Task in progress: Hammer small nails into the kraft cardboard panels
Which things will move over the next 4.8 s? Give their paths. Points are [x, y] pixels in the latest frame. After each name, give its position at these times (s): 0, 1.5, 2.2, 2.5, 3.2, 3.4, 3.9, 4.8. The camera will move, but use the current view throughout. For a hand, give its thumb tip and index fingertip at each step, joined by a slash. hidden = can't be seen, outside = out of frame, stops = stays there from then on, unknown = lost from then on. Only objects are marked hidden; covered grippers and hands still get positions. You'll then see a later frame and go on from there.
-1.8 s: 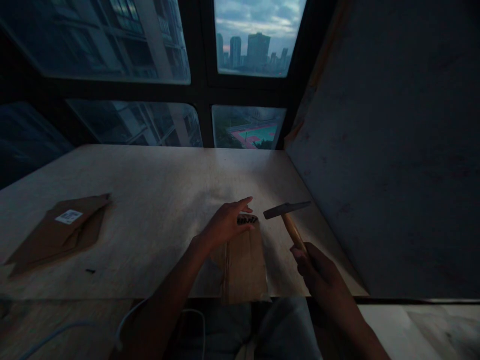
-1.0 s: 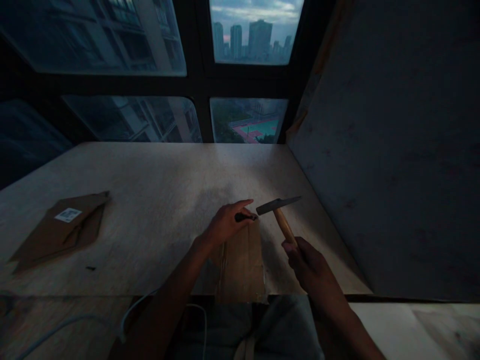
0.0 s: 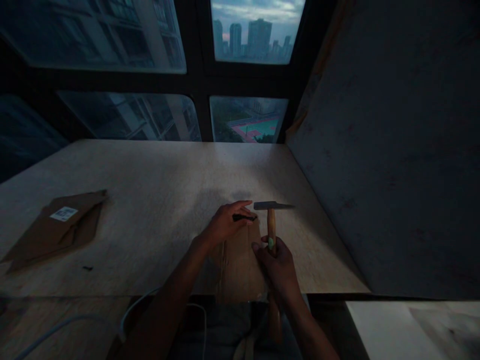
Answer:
wooden-handled hammer: [271, 230] [280, 229] [287, 238] stops
small black nail: [88, 268] [88, 268] [79, 277] [76, 281] [201, 208] [209, 206] [220, 210] [225, 215]
left hand: [252, 222]/[254, 203] [204, 226]/[201, 209] [72, 289]/[93, 269] [78, 280]/[89, 279] [211, 211]/[211, 202] [218, 210]/[217, 201] [226, 214]/[227, 212] [228, 216]/[234, 214]
right hand: [255, 243]/[261, 243] [265, 242]/[269, 242] unknown

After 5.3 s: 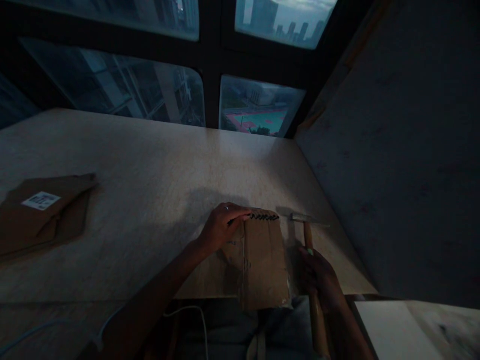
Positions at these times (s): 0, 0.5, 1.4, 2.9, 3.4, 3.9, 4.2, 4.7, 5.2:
wooden-handled hammer: [309, 240] [321, 230] [287, 227] [291, 223] [290, 221] [304, 214] [282, 220] [277, 215] [281, 217]
left hand: [246, 216]/[253, 213] [247, 219]/[250, 207] [246, 220]/[250, 214] [244, 213]/[246, 203] [244, 210]/[246, 204] [245, 213]/[249, 207] [244, 211]/[248, 207] [243, 212]/[246, 200] [244, 212]/[246, 200]
right hand: [303, 250]/[303, 255] [319, 255]/[308, 242] [295, 252]/[286, 246] [278, 232]/[281, 242] [277, 230]/[282, 241] [300, 229]/[292, 234] [288, 238]/[288, 246] [281, 233]/[281, 240] [282, 235]/[286, 248]

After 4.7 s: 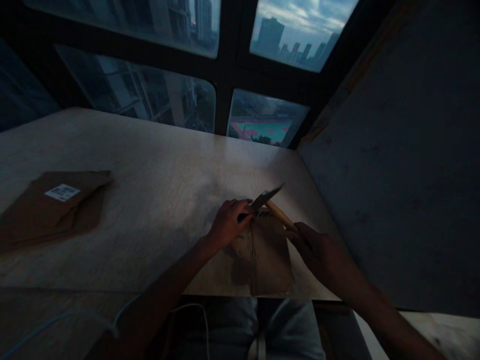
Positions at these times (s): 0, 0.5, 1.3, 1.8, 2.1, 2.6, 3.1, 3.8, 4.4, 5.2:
wooden-handled hammer: [283, 218] [288, 220] [316, 232] [322, 238] [323, 245] [328, 260] [329, 257] [284, 223] [288, 219] [290, 221]
left hand: [250, 214]/[253, 204] [251, 215]/[254, 203] [266, 227]/[255, 193] [264, 227]/[262, 193] [269, 227]/[270, 195] [255, 222]/[255, 202] stops
right hand: [287, 234]/[287, 241] [289, 236]/[291, 249] [316, 245]/[306, 253] [321, 251]/[310, 259] [324, 259]/[311, 266] [330, 277]/[317, 288] [330, 273]/[315, 275] [292, 239]/[284, 240] [296, 235]/[291, 243] [295, 237]/[296, 249]

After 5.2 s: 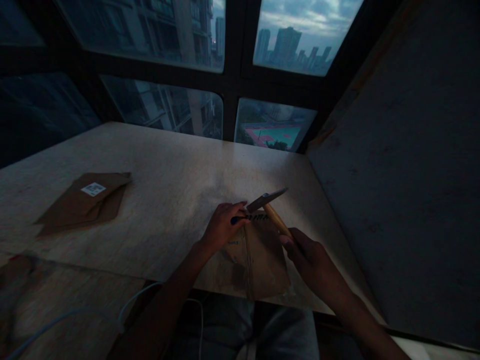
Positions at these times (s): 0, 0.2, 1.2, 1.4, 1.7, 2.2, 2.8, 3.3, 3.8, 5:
wooden-handled hammer: [278, 222] [280, 222] [338, 282] [340, 282] [322, 253] [288, 227] [280, 227] [271, 228] [270, 227] [278, 223]
left hand: [249, 221]/[249, 205] [249, 221]/[246, 203] [254, 272]/[252, 277] [237, 269]/[233, 266] [242, 224]/[241, 215] [249, 223]/[251, 216] [248, 220]/[250, 219] [247, 221]/[249, 222] [247, 220]/[248, 221] [247, 219]/[247, 218]
right hand: [280, 238]/[284, 251] [282, 237]/[283, 249] [329, 300]/[320, 295] [336, 303]/[320, 294] [322, 275]/[312, 279] [288, 243]/[289, 258] [279, 243]/[283, 257] [275, 244]/[275, 248] [271, 243]/[275, 254] [276, 237]/[278, 248]

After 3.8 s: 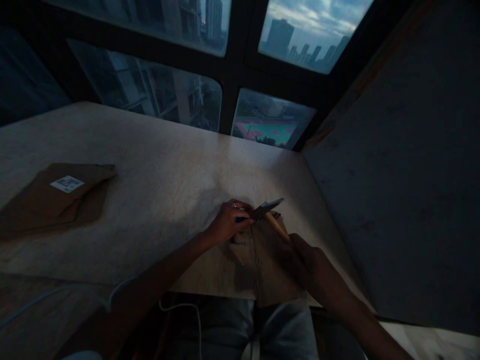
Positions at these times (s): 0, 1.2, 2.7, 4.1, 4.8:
wooden-handled hammer: [281, 229] [290, 225] [308, 244] [301, 242] [301, 242]
kraft cardboard panel studded with nails: [274, 262] [271, 259] [268, 261] stops
left hand: [253, 221]/[255, 221] [254, 220]/[254, 218] [270, 228]/[272, 202] [271, 223]/[279, 207] [272, 222]/[280, 204]
right hand: [283, 246]/[286, 256] [291, 240]/[290, 250] [294, 253]/[290, 254] [285, 253]/[285, 254] [288, 253]/[285, 254]

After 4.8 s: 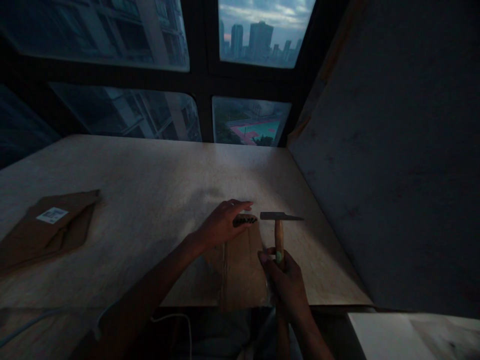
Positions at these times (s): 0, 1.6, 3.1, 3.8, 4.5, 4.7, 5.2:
wooden-handled hammer: [279, 241] [383, 302] [369, 298] [353, 256] [345, 249] [343, 234] [333, 232]
kraft cardboard panel studded with nails: [243, 264] [312, 252] [313, 237] [313, 238] [311, 239] stops
left hand: [247, 224]/[252, 205] [308, 282]/[295, 277] [298, 245]/[296, 244] [292, 209]/[296, 208] [293, 209]/[299, 209] [295, 209]/[299, 209] [298, 212]/[302, 211]
right hand: [264, 254]/[266, 255] [389, 334]/[356, 307] [370, 320]/[346, 306] [353, 272]/[337, 264] [342, 261]/[331, 258] [337, 245]/[328, 247] [328, 238]/[323, 244]

